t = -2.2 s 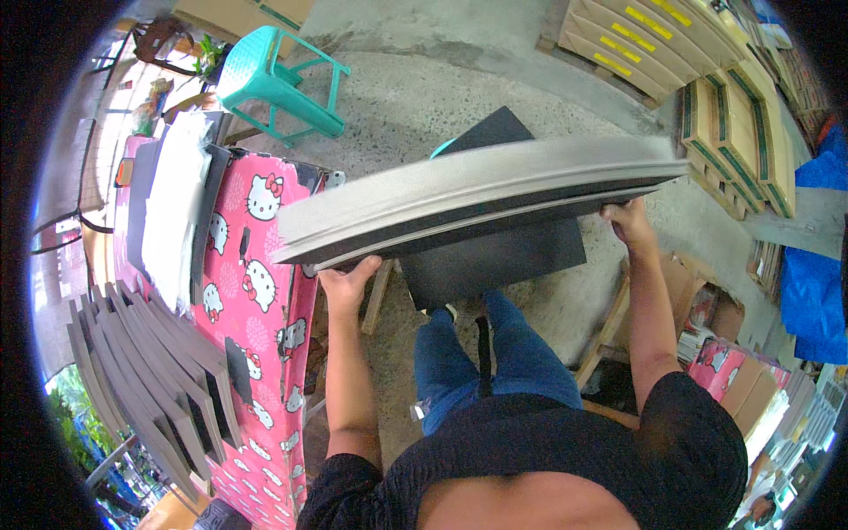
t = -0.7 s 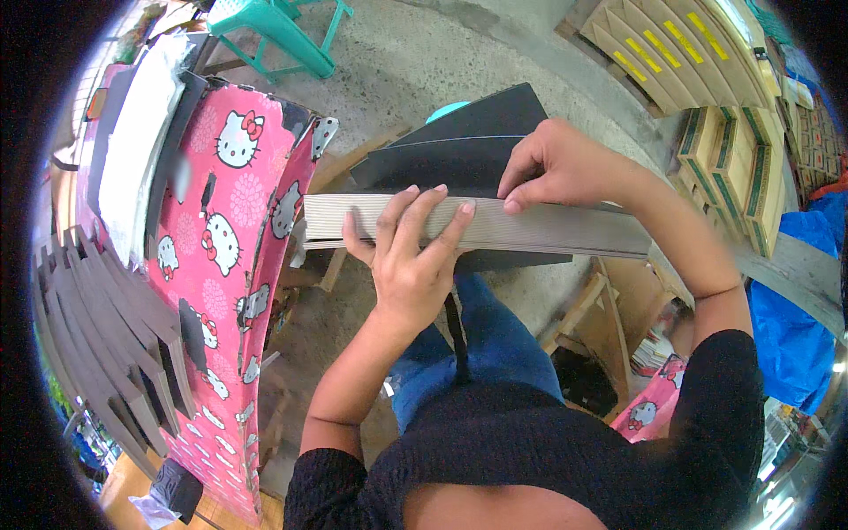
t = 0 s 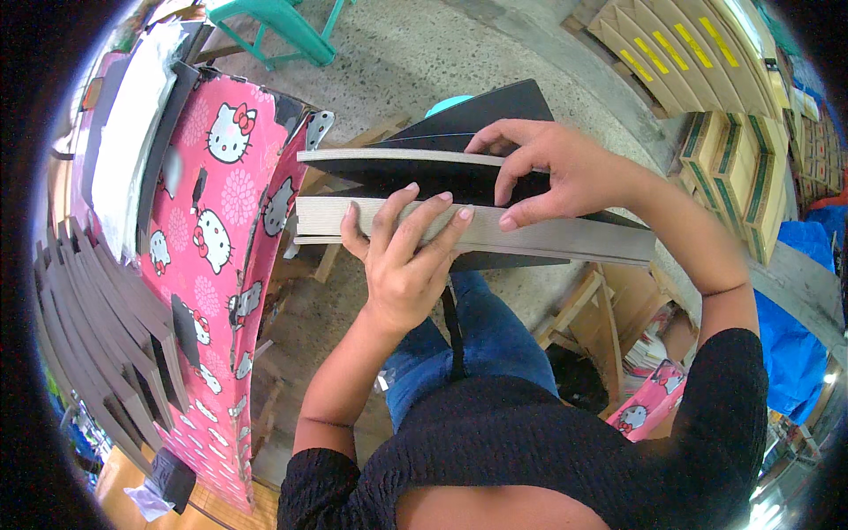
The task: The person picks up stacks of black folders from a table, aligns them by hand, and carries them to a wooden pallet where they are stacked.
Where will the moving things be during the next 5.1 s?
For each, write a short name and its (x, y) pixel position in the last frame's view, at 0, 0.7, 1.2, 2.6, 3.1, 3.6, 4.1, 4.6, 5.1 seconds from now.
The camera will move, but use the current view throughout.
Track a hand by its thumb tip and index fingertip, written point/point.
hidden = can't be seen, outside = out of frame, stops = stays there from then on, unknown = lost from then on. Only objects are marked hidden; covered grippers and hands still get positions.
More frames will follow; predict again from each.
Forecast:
stack of black folders: (477, 216) (477, 215) (478, 218) (470, 212) (466, 207) (466, 204) (467, 197) (467, 195) (462, 183)
left hand: (446, 245)/(463, 215) (448, 250)/(464, 220) (447, 253)/(463, 224) (452, 258)/(460, 235) (451, 260)/(460, 246) stops
right hand: (513, 212)/(509, 198) (511, 216)/(509, 201) (512, 215)/(513, 203) (503, 227)/(502, 219) (506, 246)/(505, 228) (507, 240)/(503, 227) (506, 254)/(504, 234) (508, 250)/(504, 228) (511, 234)/(505, 213)

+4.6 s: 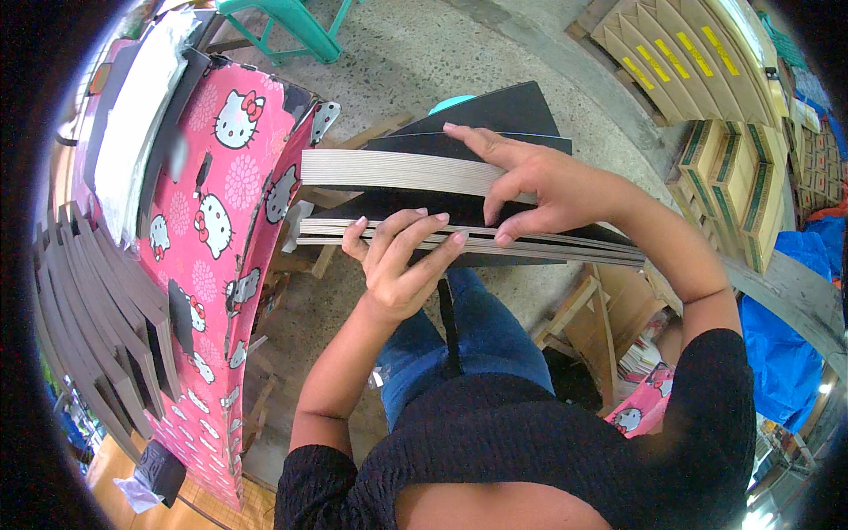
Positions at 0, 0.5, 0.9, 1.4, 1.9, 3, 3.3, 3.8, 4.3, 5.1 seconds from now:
stack of black folders: (466, 188) (462, 176) (458, 180) hidden (787, 82) (72, 361) hidden hidden hidden hidden
thin pile of black folders: (493, 115) (493, 115) (493, 115) (493, 115) (493, 115) (493, 115) (493, 115) (467, 185) (480, 172) (443, 188)
left hand: (447, 251)/(458, 237) (449, 248)/(453, 238) (463, 257)/(453, 241) (454, 140)/(438, 137) (103, 416)/(118, 129) (104, 440)/(103, 430) (139, 434)/(120, 409) (391, 206)/(372, 207) (409, 206)/(387, 212) (190, 168)/(136, 142)
right hand: (506, 240)/(502, 219) (509, 225)/(503, 203) (504, 214)/(492, 169) unknown

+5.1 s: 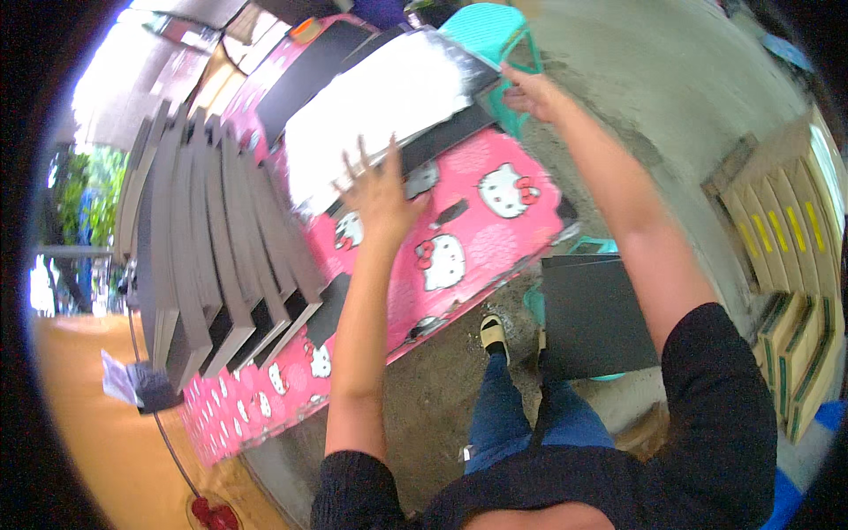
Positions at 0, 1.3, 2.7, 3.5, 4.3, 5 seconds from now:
stack of black folders: (417, 143) (479, 171) (602, 319) (625, 343) (630, 347) (635, 340)
left hand: (423, 194)/(388, 134) (382, 153)/(389, 125) (549, 306)/(527, 291) (571, 335)/(553, 254) (591, 336)/(556, 239) (624, 345)/(658, 305)
right hand: (507, 63)/(509, 78) (541, 158)/(536, 156) (666, 335)/(677, 341) (701, 377)/(725, 339) (721, 391)/(721, 367) (661, 386)/(711, 308)

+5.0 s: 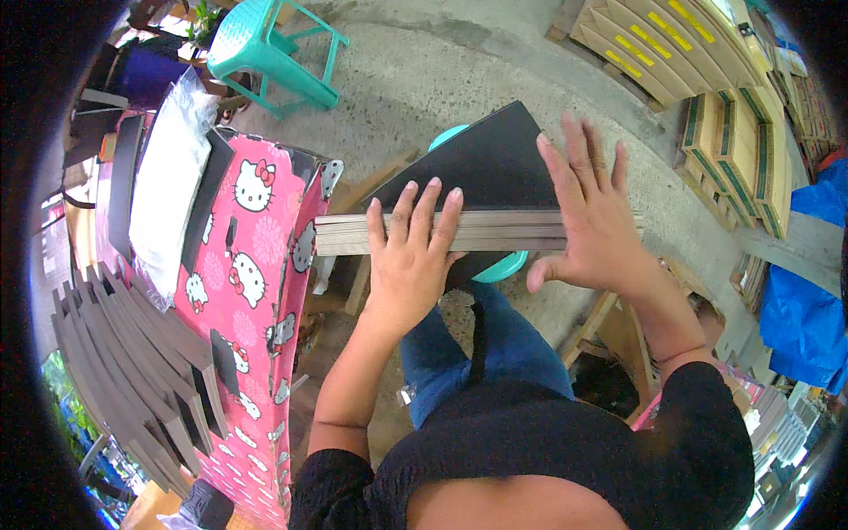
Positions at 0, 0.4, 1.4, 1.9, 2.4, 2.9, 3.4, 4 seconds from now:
stack of black folders: (480, 231) (474, 235) (469, 234) (468, 233) (468, 231) (468, 227) (468, 225) (463, 212)
left hand: (452, 249)/(451, 189) (448, 254)/(452, 219) (439, 260)/(453, 231) (440, 256)/(456, 235) stops
right hand: (516, 277)/(531, 151) (508, 224)/(505, 205) (497, 217)/(498, 207) (504, 233)/(501, 214) (503, 227)/(502, 211) (503, 223)/(501, 206) (504, 223)/(503, 206) (508, 237)/(501, 219)

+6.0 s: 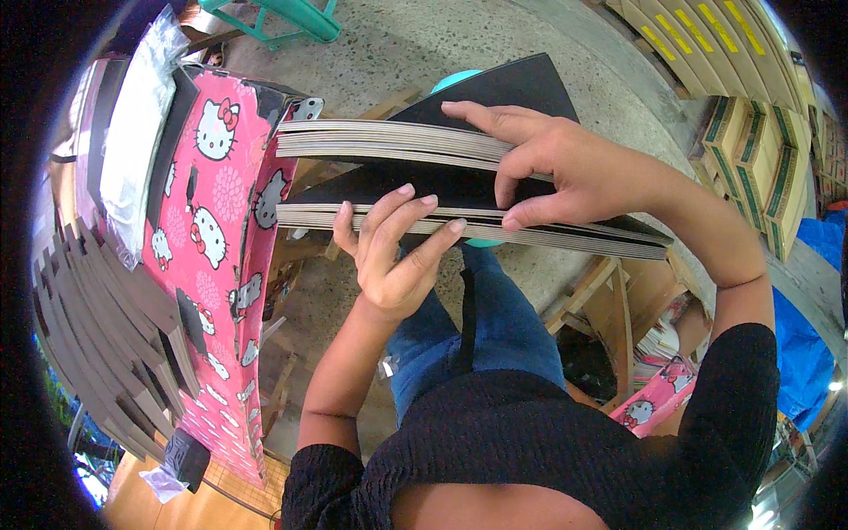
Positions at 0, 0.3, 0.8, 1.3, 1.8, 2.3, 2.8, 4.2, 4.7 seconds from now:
stack of black folders: (464, 176) (463, 173) (461, 174) (462, 172) (466, 171) (464, 172) (442, 159) (70, 364) (82, 326)
left hand: (443, 238)/(455, 224) (442, 237)/(457, 224) (444, 239)/(456, 230) (442, 243)/(454, 237) (447, 247)/(453, 244) (440, 244)/(449, 244) (448, 256)/(449, 248) (102, 432)/(78, 385) (105, 381)/(89, 344)
right hand: (517, 222)/(520, 200) (518, 219)/(522, 200) (518, 224)/(522, 205) (516, 219)/(517, 202) (520, 244)/(517, 219) (519, 239)/(517, 217) (515, 199)/(502, 147) (138, 272)/(108, 147) (117, 272)/(109, 165)

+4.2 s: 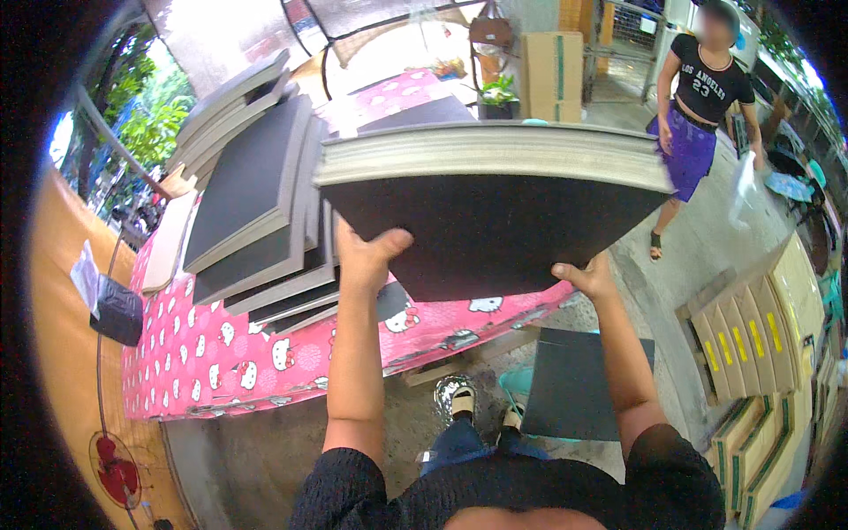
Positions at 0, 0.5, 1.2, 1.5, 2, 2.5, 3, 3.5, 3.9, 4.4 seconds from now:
stack of black folders: (490, 212) (469, 214) (464, 218) (462, 197) (195, 196) (230, 195) (231, 186) (233, 189) (248, 185) (248, 185)
left hand: (409, 234)/(372, 186) (412, 236)/(383, 201) (396, 221)/(356, 185) (417, 285)/(388, 259) (150, 180)/(171, 198) (197, 190)/(205, 204) (148, 192)/(176, 198) (163, 214)/(207, 206) (172, 324)/(178, 317) (446, 389)/(441, 391)
right hand: (551, 272)/(570, 218) (539, 255)/(555, 219) (530, 256)/(554, 209) (519, 283)/(543, 242) (233, 141)/(282, 121) (245, 144)/(290, 162) (285, 146)/(303, 148) (237, 235)/(285, 181) (508, 278)/(527, 244) (644, 390)/(655, 396)

